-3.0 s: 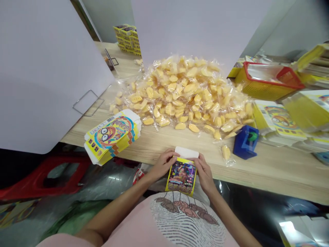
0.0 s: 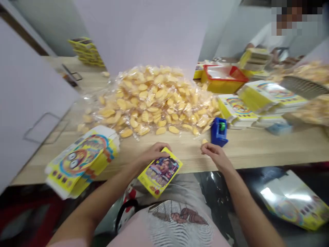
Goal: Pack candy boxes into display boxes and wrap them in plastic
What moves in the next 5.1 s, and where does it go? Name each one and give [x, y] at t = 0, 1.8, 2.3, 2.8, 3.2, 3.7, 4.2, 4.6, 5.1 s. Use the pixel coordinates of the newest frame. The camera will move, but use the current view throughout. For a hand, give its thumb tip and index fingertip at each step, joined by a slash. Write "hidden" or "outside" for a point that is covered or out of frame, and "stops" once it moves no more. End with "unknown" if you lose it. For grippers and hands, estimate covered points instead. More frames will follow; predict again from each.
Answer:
yellow printed candy box: [160, 172] [299, 137] hidden hidden hidden hidden hidden hidden [275, 149]
yellow printed candy box: [82, 155] hidden [80, 159] [70, 164] [106, 179] [129, 184] [149, 200] [143, 201] [146, 196]
right hand: [201, 149]/[202, 152] [294, 145]/[297, 146] unknown

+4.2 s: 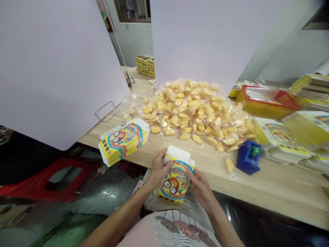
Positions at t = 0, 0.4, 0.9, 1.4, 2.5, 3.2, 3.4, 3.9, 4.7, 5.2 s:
yellow printed candy box: [176, 177] [176, 175] [178, 176] [181, 178] [181, 184] [180, 182] [183, 179] [173, 167] [174, 175] [173, 179]
left hand: [174, 160]/[172, 151] [179, 170]/[176, 157] [177, 165]/[178, 160] [177, 168]/[177, 155] [181, 165]/[181, 165] [179, 165]/[179, 165] [181, 159]/[180, 157] [184, 150]/[182, 147] [195, 162]/[194, 163] [192, 163]/[192, 165]
right hand: [188, 172]/[185, 162] [188, 170]/[185, 160] [188, 179]/[186, 175] [192, 175]/[198, 160] [191, 170]/[192, 168] [200, 173]/[199, 166] [242, 165]/[242, 162] [257, 156]/[253, 159] [201, 167]/[204, 171] [190, 170]/[192, 169]

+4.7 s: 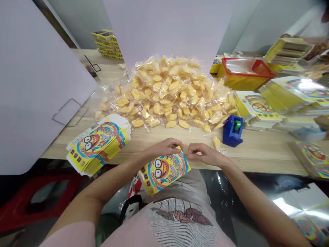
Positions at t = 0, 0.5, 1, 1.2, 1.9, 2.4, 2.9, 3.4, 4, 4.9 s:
yellow printed candy box: [164, 171] [164, 175] [186, 155] [173, 158] [174, 164] stops
wrapped yellow candy: [216, 143] [216, 143] [216, 143] [216, 143] [207, 140] [180, 113] [177, 125] [182, 143] hidden hidden
wrapped yellow candy: [171, 124] [171, 124] [171, 124] [171, 124] [168, 122] [170, 123] [170, 130] [170, 137] hidden hidden
left hand: [184, 152]/[183, 153] [180, 155]/[182, 155] [167, 155]/[174, 135] [170, 160]/[173, 144] [173, 129]/[174, 124] [171, 114]/[172, 116] unknown
right hand: [191, 155]/[194, 158] [180, 161]/[182, 159] [194, 165]/[188, 151] [191, 175]/[183, 167] [207, 140]/[209, 138] [177, 115]/[182, 108] [179, 117]/[178, 119] [183, 135]/[186, 134] [175, 147]/[180, 154] [177, 148]/[178, 149]

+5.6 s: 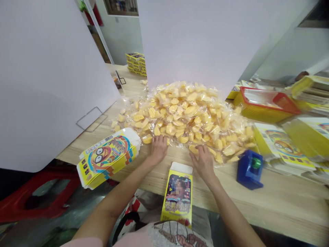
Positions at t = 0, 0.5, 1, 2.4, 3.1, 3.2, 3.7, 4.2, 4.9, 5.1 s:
yellow printed candy box: [178, 195] [178, 195] [178, 195] [178, 198] [182, 210] [180, 208] [179, 208] [177, 218] [177, 222] [177, 223]
wrapped yellow candy: [194, 150] [185, 155] [192, 156] hidden hidden hidden hidden hidden hidden hidden
wrapped yellow candy: [162, 140] [177, 149] [179, 152] hidden hidden hidden hidden hidden hidden hidden
left hand: [166, 145]/[166, 140] [181, 145]/[180, 147] [179, 144]/[181, 148] [176, 183]/[173, 170] [181, 200]/[179, 183] [179, 196]/[176, 182] [176, 198]/[174, 187] [173, 194]/[175, 192] [175, 193]/[175, 193] [176, 193]/[176, 195]
right hand: [190, 154]/[191, 152] [189, 145]/[185, 147] [194, 148]/[194, 150] [182, 179]/[183, 179] [183, 188]/[182, 188] [191, 185]/[192, 180] [191, 200]/[194, 184] [191, 200]/[192, 194] [188, 196]/[188, 198] [190, 196]/[190, 199]

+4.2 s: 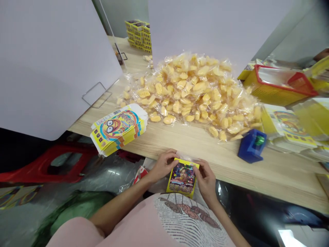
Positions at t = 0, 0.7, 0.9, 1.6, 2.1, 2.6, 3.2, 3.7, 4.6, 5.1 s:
yellow printed candy box: [182, 177] [183, 179] [183, 179] [189, 179] [192, 178] [185, 166] [184, 169] [182, 172] outside hidden
left hand: [179, 161]/[180, 159] [181, 159]/[180, 160] [182, 159]/[181, 161] [189, 168]/[189, 162] [190, 165]/[192, 160] [189, 149]/[187, 145] [199, 160]/[199, 157] [198, 165]/[201, 162] unknown
right hand: [195, 166]/[195, 162] [192, 162]/[192, 164] [195, 162]/[194, 165] [199, 169]/[196, 167] [265, 148]/[260, 150] [262, 154]/[252, 154] [207, 163]/[208, 168] [196, 163]/[201, 165] outside unknown

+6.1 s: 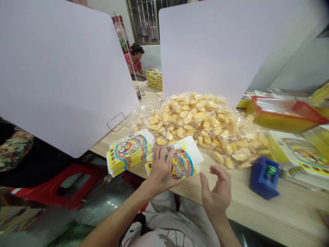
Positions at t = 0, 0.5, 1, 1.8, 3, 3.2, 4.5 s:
yellow printed candy box: [175, 162] [178, 172] [186, 176] [183, 185] [188, 182] [186, 184] [183, 172]
left hand: [182, 175]/[175, 149] [182, 185]/[186, 164] [188, 184]/[178, 159] [181, 167]/[183, 164] [186, 173]/[185, 175] [186, 173]/[185, 177] [191, 161]/[191, 161]
right hand: [199, 172]/[209, 164] [191, 175]/[188, 172] [192, 180]/[189, 178] [198, 176]/[200, 167] [198, 177]/[198, 180] [198, 181]/[197, 182] [268, 189]/[265, 192]

